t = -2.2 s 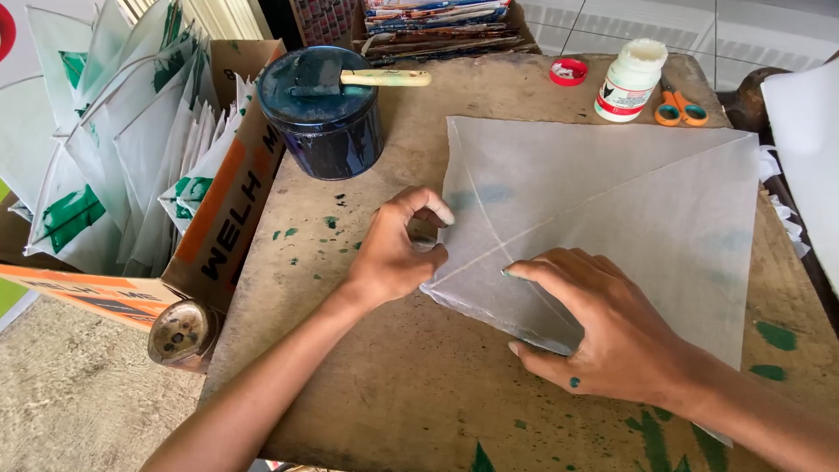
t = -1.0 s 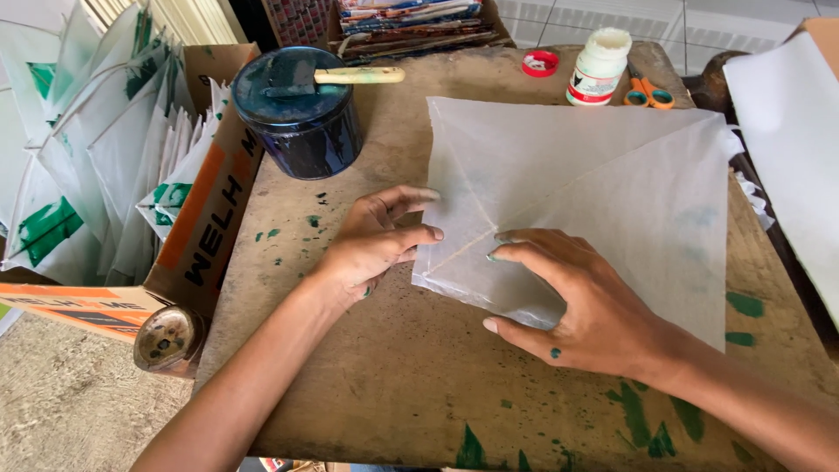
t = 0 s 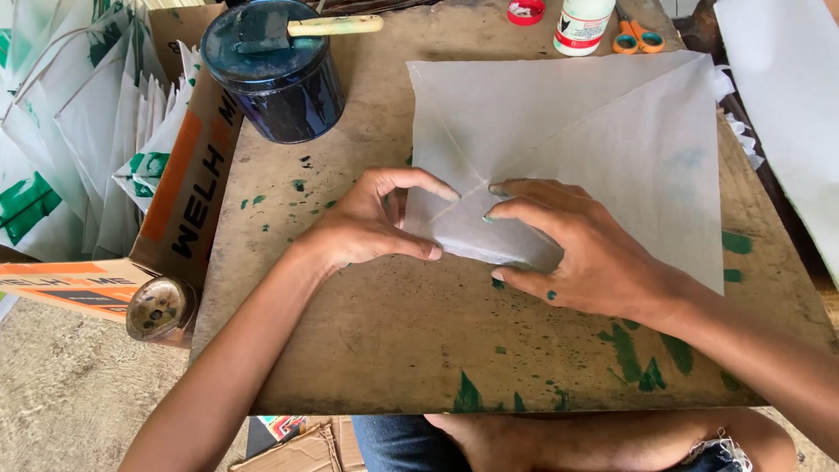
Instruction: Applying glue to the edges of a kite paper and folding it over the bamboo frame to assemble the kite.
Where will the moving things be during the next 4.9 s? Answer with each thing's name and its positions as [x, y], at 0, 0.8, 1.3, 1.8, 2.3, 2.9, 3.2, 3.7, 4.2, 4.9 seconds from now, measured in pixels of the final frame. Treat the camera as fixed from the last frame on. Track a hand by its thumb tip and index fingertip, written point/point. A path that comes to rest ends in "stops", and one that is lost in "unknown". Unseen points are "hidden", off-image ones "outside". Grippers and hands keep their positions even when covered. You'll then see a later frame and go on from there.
white paper kite with bamboo frame: [566, 172] [567, 164] [571, 168] [567, 167] [562, 164] [563, 165] [561, 164] [556, 168] [555, 175] [551, 180]
left hand: [442, 261]/[455, 206] [432, 243]/[455, 196] [427, 253]/[444, 179] [423, 235]/[438, 225] [394, 225]/[407, 223] [432, 235]/[445, 223] [420, 225]/[443, 225] [407, 250]/[430, 244] [429, 288]/[462, 218] [465, 346]/[493, 249]
right hand: [496, 276]/[489, 219] [510, 266]/[495, 229] [507, 262]/[494, 234] [504, 262]/[495, 234] [506, 259]/[497, 239] [510, 258]/[498, 234] [510, 259]/[495, 233] [509, 281]/[492, 246] [510, 306]/[490, 266] [526, 334]/[492, 276]

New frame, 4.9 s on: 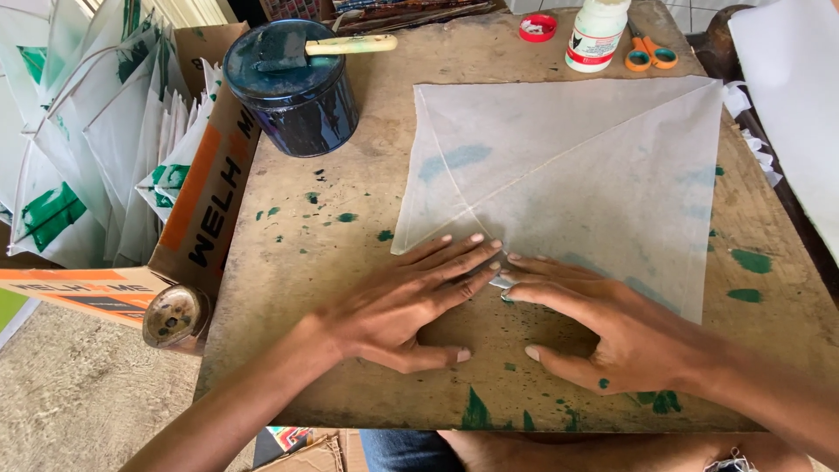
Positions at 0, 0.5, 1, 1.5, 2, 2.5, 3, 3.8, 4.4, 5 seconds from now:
white paper kite with bamboo frame: [560, 197] [561, 197] [567, 198] [569, 198] [567, 200] [577, 200] [581, 204] [571, 200] [559, 196] [558, 195]
left hand: [471, 363]/[501, 265] [469, 360]/[503, 272] [484, 379]/[519, 278] [515, 396]/[556, 303] [521, 390]/[554, 306] [554, 394]/[595, 322] [558, 390]/[584, 332] [510, 368]/[543, 302] [481, 357]/[513, 284] [428, 323]/[446, 266]
right hand: [533, 351]/[500, 292] [551, 388]/[508, 302] [587, 399]/[543, 300] [593, 367]/[575, 295] [618, 374]/[594, 304] [637, 387]/[614, 315] [638, 388]/[615, 291] [589, 369]/[562, 304] [542, 352]/[512, 290] [501, 339]/[464, 269]

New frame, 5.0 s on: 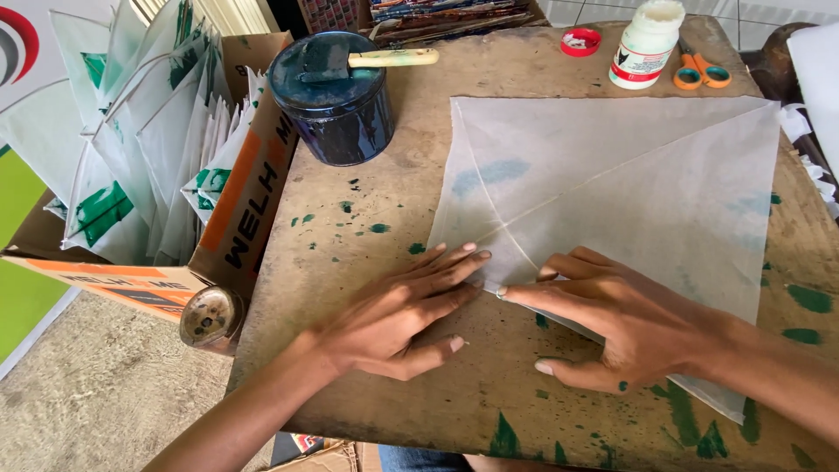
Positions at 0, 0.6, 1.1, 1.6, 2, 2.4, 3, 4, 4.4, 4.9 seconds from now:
left hand: [462, 343]/[481, 284] [413, 272]/[425, 247] [416, 286]/[432, 268] [413, 287]/[434, 271] [414, 291]/[438, 273] [398, 295]/[425, 280] [389, 288]/[411, 266] [431, 323]/[442, 286] [443, 252]/[458, 240] [515, 194]/[502, 170]
right hand: [537, 365]/[501, 290] [492, 335]/[461, 275] [479, 343]/[444, 278] [477, 346]/[436, 274] [475, 346]/[440, 278] [466, 338]/[434, 265] [463, 335]/[429, 265] [542, 376]/[497, 280] [581, 283]/[559, 217] [630, 221]/[635, 164]

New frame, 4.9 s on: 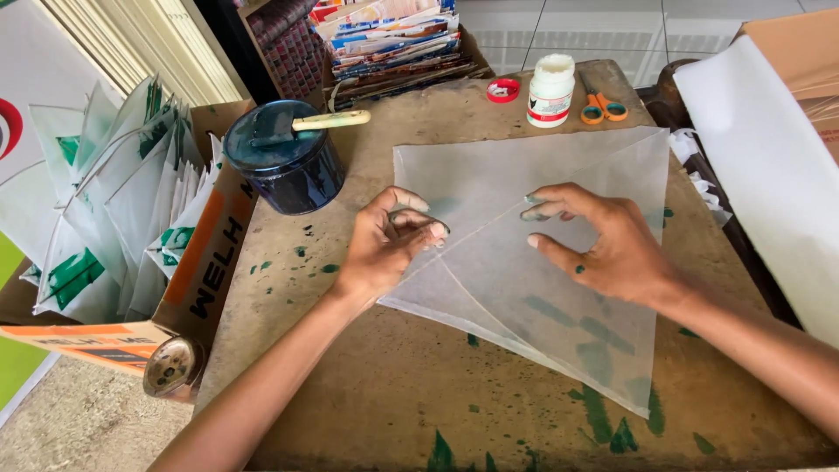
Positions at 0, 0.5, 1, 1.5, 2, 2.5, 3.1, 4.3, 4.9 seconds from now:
white paper kite with bamboo frame: [531, 244] [531, 244] [531, 244] [531, 244] [531, 244] [521, 244] [525, 236] [655, 65] [455, 183]
left hand: [439, 229]/[426, 209] [475, 231]/[463, 216] [502, 226]/[486, 210] [552, 206]/[536, 190] [600, 149]/[617, 142] [657, 130]/[662, 120] [677, 110]/[678, 102] outside outside
right hand: [533, 243]/[528, 196] [502, 242]/[504, 201] [521, 231]/[527, 188] [583, 205]/[594, 157] [692, 145]/[696, 104] [693, 134]/[696, 98] [691, 98]/[716, 77] outside [613, 95]/outside

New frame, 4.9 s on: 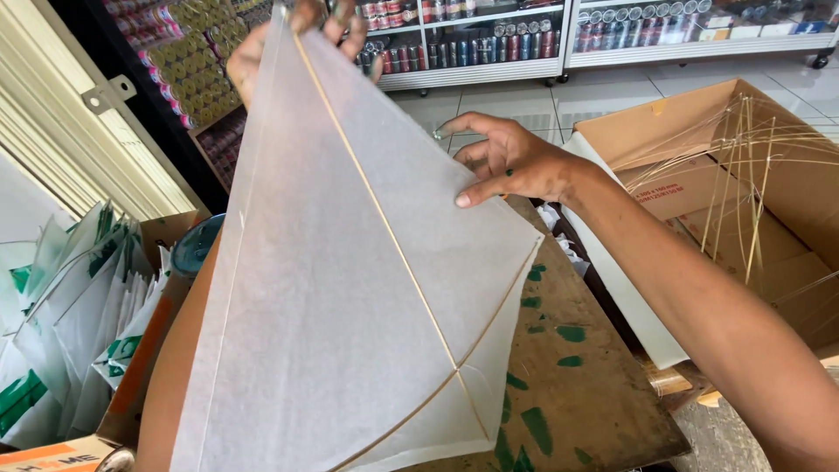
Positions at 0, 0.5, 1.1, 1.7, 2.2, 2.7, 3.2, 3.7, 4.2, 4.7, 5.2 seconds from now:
white paper kite with bamboo frame: [354, 282] [381, 317] [421, 331] [451, 335] [448, 354] [436, 349] [437, 346] [433, 336] [429, 331] stops
left hand: [271, 70]/[289, 61] [224, 111]/[256, 99] [372, 214]/[375, 209] [394, 238]/[394, 235] [360, 277]/[353, 273] [437, 249]/[431, 239] [438, 250]/[436, 243] [439, 246]/[438, 223] [490, 255]/[486, 232] [491, 257]/[485, 236] [470, 201]/[427, 181]
right hand: [462, 205]/[435, 137] [423, 230]/[401, 186] [444, 241]/[415, 192] [460, 250]/[435, 212] [422, 262]/[397, 229] [501, 232]/[496, 200] [500, 231]/[494, 204] [501, 226]/[493, 200] [497, 218]/[498, 193] [507, 190]/[505, 193] [494, 202]/[499, 187]

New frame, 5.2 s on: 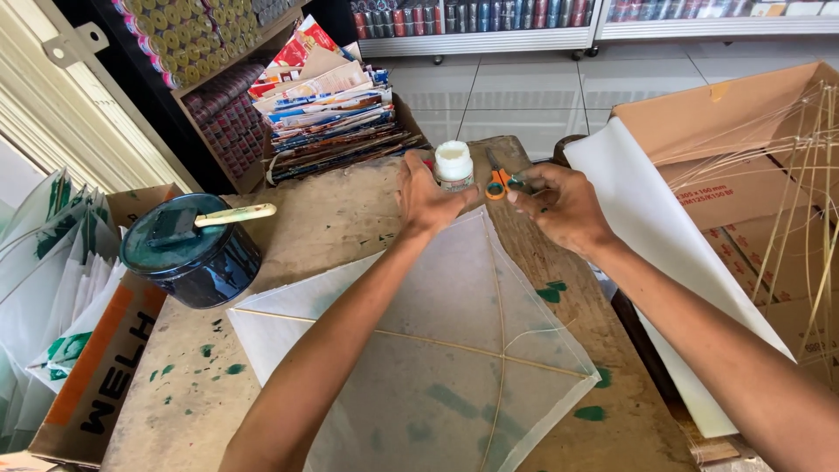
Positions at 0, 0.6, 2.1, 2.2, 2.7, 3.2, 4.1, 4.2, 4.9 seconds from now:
white glue jar with red label: [454, 170] [440, 175] [441, 218] [442, 218] [441, 220] [442, 219] [430, 212] stops
left hand: [479, 191]/[430, 164] [463, 188]/[429, 167] [457, 240]/[436, 214] [454, 239]/[438, 212] [458, 240]/[437, 194] [453, 240]/[437, 192] [442, 236]/[397, 184] [449, 253]/[435, 217] [472, 277]/[489, 246]
right hand: [508, 196]/[515, 177] [491, 229]/[482, 185] [454, 238]/[454, 192] [441, 242]/[444, 198] [426, 241]/[438, 224] [426, 244]/[438, 222] [506, 226]/[490, 207] [502, 218]/[489, 199] [507, 228]/[486, 199]

